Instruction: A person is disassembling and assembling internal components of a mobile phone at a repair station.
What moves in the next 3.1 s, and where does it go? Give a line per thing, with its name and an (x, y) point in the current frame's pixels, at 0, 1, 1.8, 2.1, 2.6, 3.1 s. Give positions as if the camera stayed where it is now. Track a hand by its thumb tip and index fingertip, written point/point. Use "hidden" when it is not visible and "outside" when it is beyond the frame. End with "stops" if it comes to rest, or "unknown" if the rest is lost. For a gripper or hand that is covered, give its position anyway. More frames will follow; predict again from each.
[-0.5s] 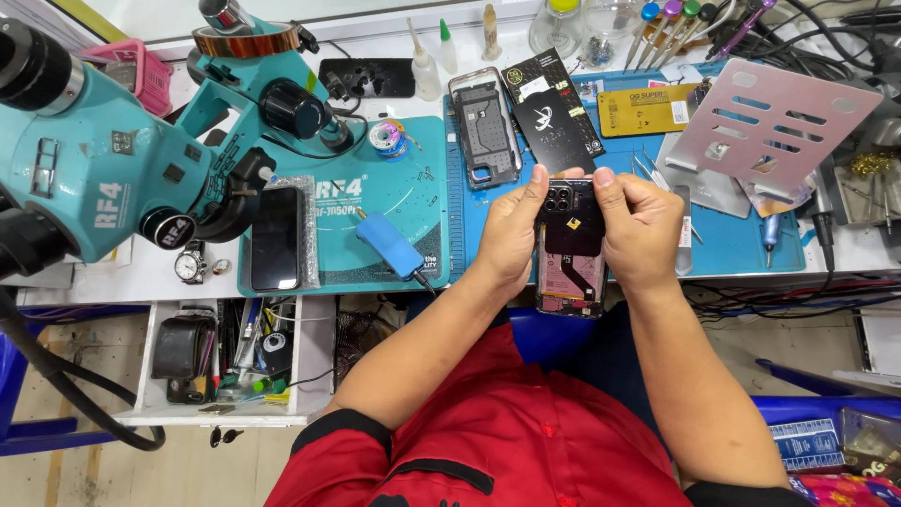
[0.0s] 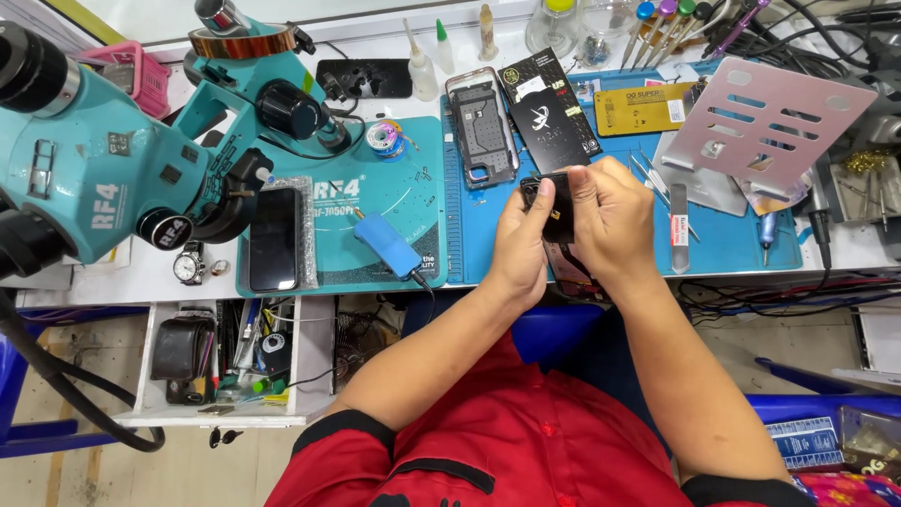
black smartphone with back cover removed: (566, 239) (563, 190) (531, 184) (528, 189) (525, 191) (509, 182)
left hand: (544, 177)/(556, 183) (506, 176)/(541, 137) (527, 172)/(526, 169) (515, 175)/(513, 172) (517, 184)/(517, 179) (482, 172)/(493, 164)
right hand: (581, 163)/(565, 194) (602, 194)/(579, 206) (553, 210)/(565, 195) (545, 201)/(569, 177) (530, 192)/(554, 158) (548, 211)/(561, 207)

